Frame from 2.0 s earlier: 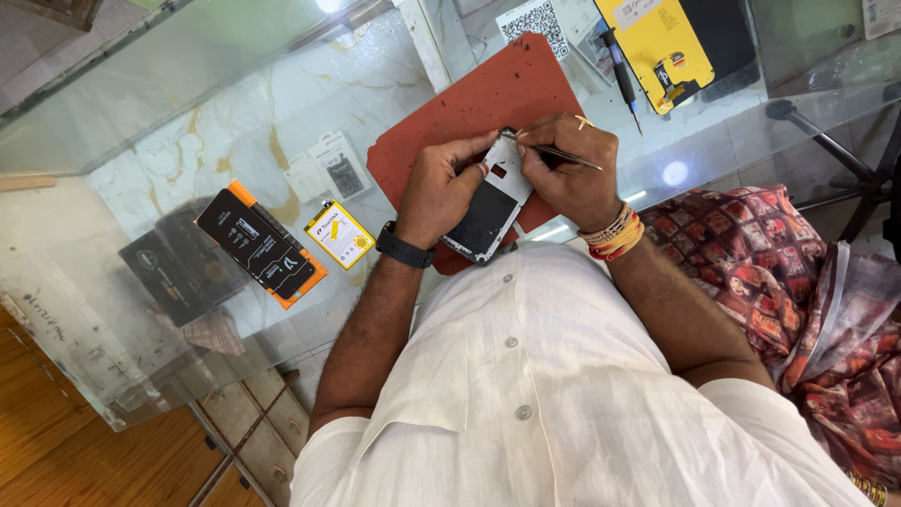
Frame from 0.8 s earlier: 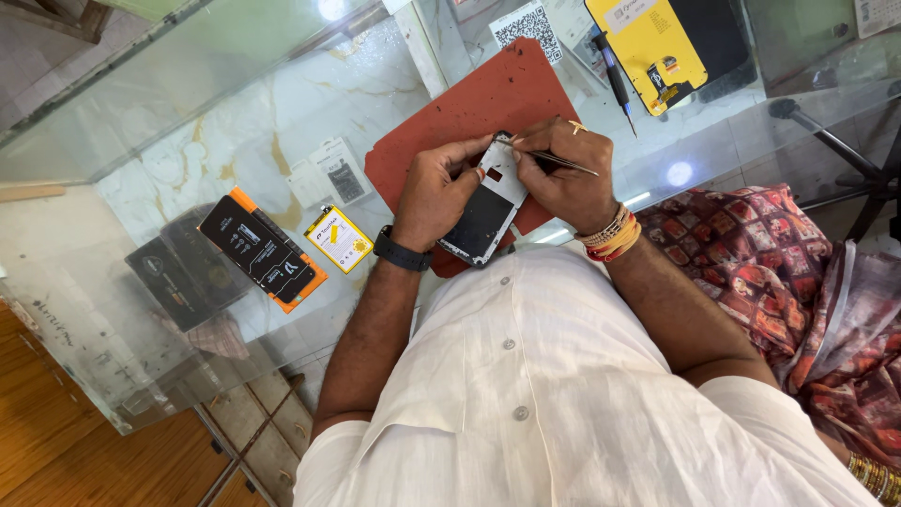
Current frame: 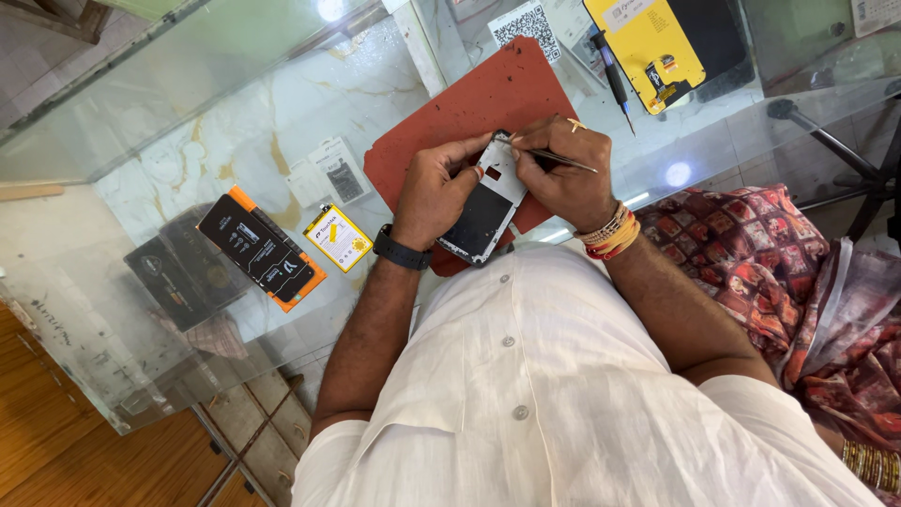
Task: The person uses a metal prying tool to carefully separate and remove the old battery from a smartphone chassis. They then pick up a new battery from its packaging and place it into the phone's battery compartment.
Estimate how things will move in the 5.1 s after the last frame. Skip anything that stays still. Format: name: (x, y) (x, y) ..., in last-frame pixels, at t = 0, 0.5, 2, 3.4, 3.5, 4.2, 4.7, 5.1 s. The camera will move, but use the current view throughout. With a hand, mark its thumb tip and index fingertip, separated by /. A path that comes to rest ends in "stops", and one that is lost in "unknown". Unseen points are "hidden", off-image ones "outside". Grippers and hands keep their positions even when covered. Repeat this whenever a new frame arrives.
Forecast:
metal tweezers: (555, 156) (556, 139) (540, 118) (541, 122) (543, 123) (554, 145) stops
right hand: (518, 151)/(519, 145) (513, 148)/(516, 144) (499, 124)/(509, 136) (501, 125)/(505, 133) (500, 125)/(506, 133) (511, 146)/(515, 136) stops

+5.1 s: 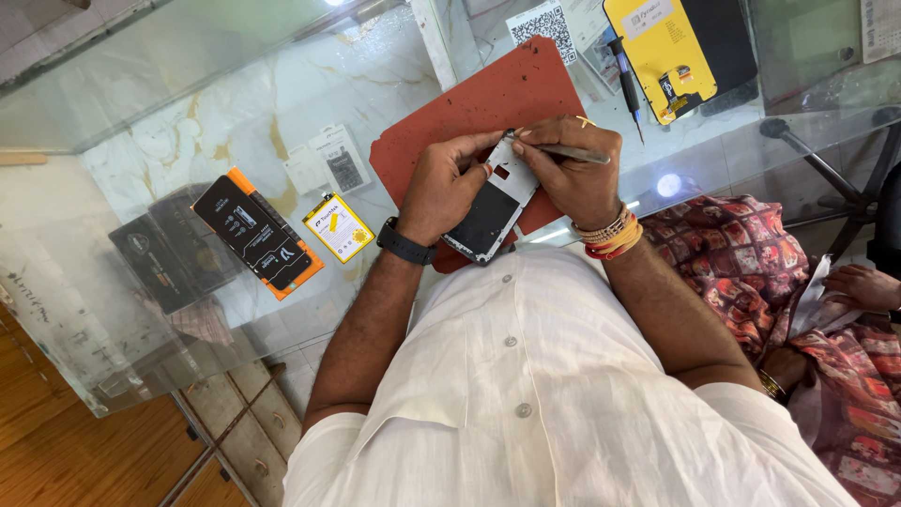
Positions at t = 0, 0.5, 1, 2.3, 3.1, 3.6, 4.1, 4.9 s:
metal tweezers: (563, 151) (563, 150) (564, 150) (565, 150) (523, 150) (501, 173) (508, 184) (637, 113)
left hand: (486, 168)/(503, 134) (486, 168)/(503, 133) (485, 167)/(504, 134) (487, 169)/(503, 135) (484, 177)/(495, 157) (477, 179)/(488, 157) (473, 178)/(491, 154) (481, 175)/(499, 152)
right hand: (520, 146)/(525, 138) (521, 146)/(527, 141) (520, 146)/(526, 141) (524, 144)/(531, 137) (529, 142)/(516, 127) (519, 152)/(505, 138) (510, 155)/(501, 138) (619, 77)/(627, 99)

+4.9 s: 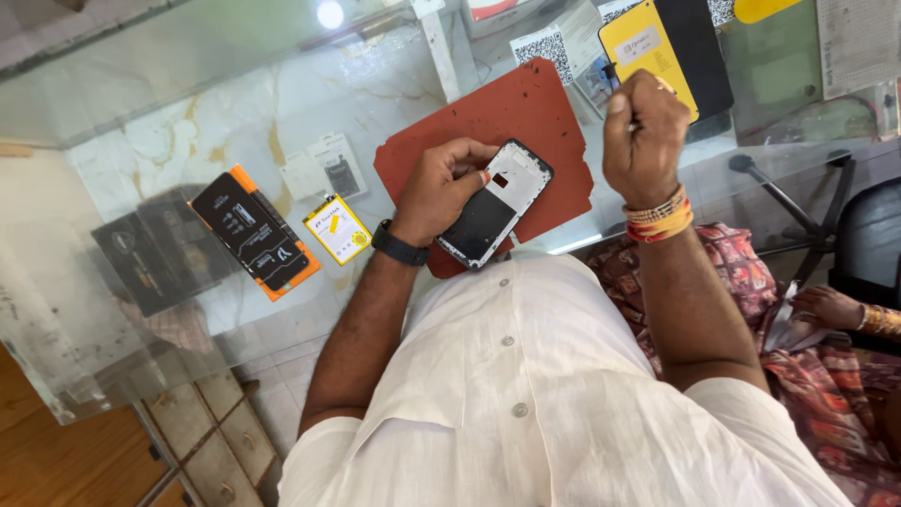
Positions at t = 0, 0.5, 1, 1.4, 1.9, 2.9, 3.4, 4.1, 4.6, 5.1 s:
smartphone chassis: (494, 204) (489, 198) (492, 202) (488, 205) (486, 205) (486, 200) (492, 196) (503, 140) (532, 182) (481, 154)
metal tweezers: (629, 124) (617, 99) (567, 145) (564, 145) (562, 147) (642, 148) (607, 147) (656, 178) hidden hidden
left hand: (484, 177)/(501, 156) (482, 163)/(496, 141) (489, 160)/(500, 135) (491, 161)/(507, 131) (488, 164)/(502, 134) (487, 165)/(502, 137) (486, 174)/(497, 137) (482, 176)/(502, 150) (486, 229)/(506, 201) (233, 323)/(224, 344)
right hand: (613, 92)/(621, 111) (602, 105)/(590, 108) (543, 143)/(548, 133) (540, 144)/(544, 134) (538, 144)/(542, 136) (629, 134)/(617, 139) (562, 165)/(566, 152) (613, 163)/(618, 163) (570, 197)/(572, 194) (412, 261)/(403, 243)

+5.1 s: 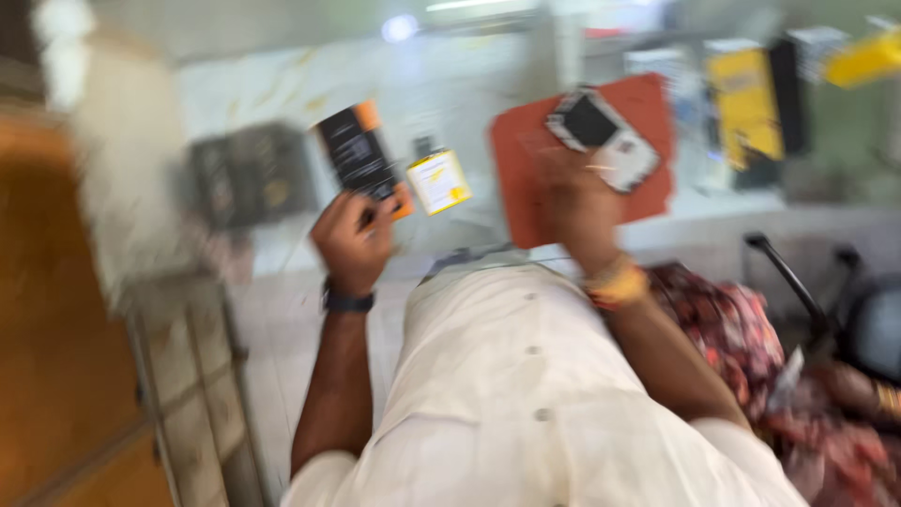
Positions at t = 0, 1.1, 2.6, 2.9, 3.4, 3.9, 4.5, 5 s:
black replacement display panel: (358, 155) (357, 157) (350, 161) (456, 151) (667, 144) (678, 190) (670, 145) (702, 130)
left hand: (391, 198)/(376, 216) (344, 174)/(340, 166) (331, 154)/(314, 155) (439, 152)/(415, 154) (636, 143)/(616, 125) (694, 139)/(769, 112) (689, 149)/(713, 77) (714, 157)/(701, 72)
right hand: (556, 183)/(557, 163) (643, 181)/(647, 185) (536, 205)/(538, 206) (492, 214)/(516, 164) (652, 203)/(669, 134) (801, 202)/(704, 174) (751, 156)/(704, 138) (735, 145)/(713, 74)

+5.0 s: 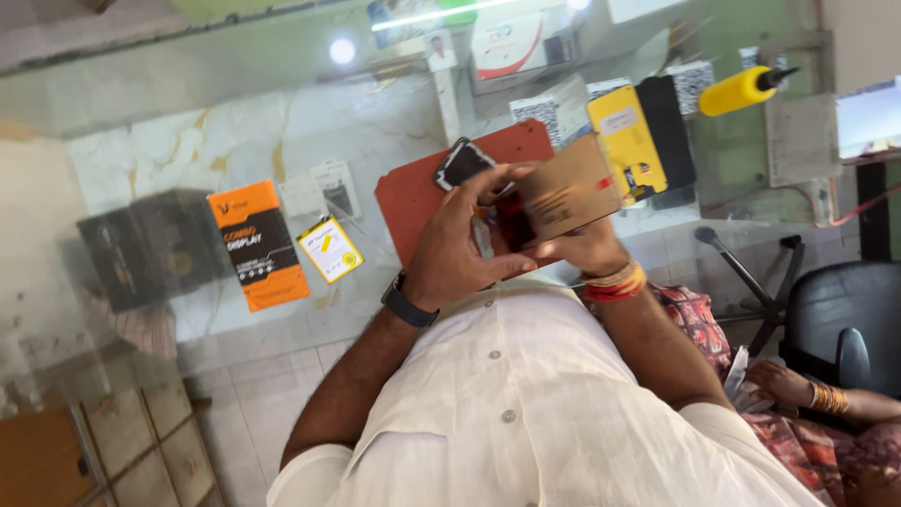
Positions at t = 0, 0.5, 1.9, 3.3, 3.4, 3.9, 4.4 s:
smartphone chassis: (469, 169) (469, 169) (534, 207) (469, 182) (475, 189) (482, 194) (474, 191)
black replacement display panel: (558, 196) (614, 187) (616, 202) (595, 205) (569, 204) (483, 201) (476, 196)
orange and black combo display package: (259, 246) (283, 250) (349, 263) stops
left hand: (528, 258)/(498, 174) (449, 200)/(426, 164) (534, 250)/(550, 163) (444, 220)/(465, 131) (450, 222)/(471, 139) (471, 200)/(477, 150) (460, 187)/(472, 142)
right hand: (541, 250)/(522, 167) (611, 234)/(577, 182) (624, 237)/(582, 195) (544, 259)/(576, 215) (529, 257)/(558, 213) (481, 249)/(502, 183) (474, 246)/(495, 199)

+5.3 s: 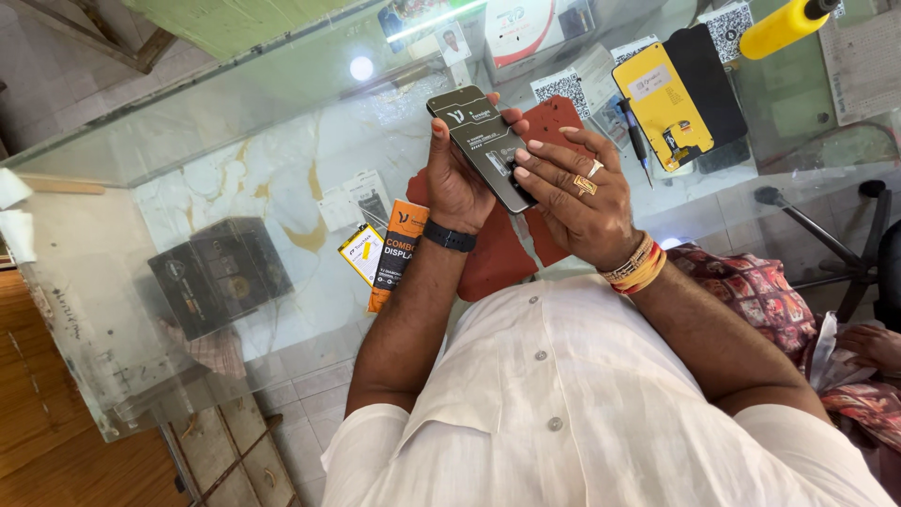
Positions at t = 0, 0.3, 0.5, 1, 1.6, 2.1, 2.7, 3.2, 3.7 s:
smartphone chassis: (483, 151) (489, 153) (494, 155) (490, 157) (528, 149) (515, 155) (574, 184) (567, 183) (586, 187)
black replacement display panel: (481, 146) (487, 149) (492, 151) (491, 152) (526, 146) (513, 148) (573, 179) (565, 177) (586, 184)
left hand: (430, 119)/(492, 93) (436, 118)/(502, 97) (437, 120)/(505, 101) (448, 143)/(485, 76) (480, 185)/(494, 79) (524, 151)/(514, 134) (599, 182)/(592, 151) (593, 185)/(591, 158) (623, 180)/(625, 154)
right hand: (531, 191)/(519, 174) (525, 196)/(516, 174) (533, 195)/(522, 179) (526, 225)/(544, 155) (558, 185)/(545, 169) (529, 179)/(514, 160) (541, 198)/(533, 177) (562, 181)/(548, 157) (558, 171)/(556, 150)

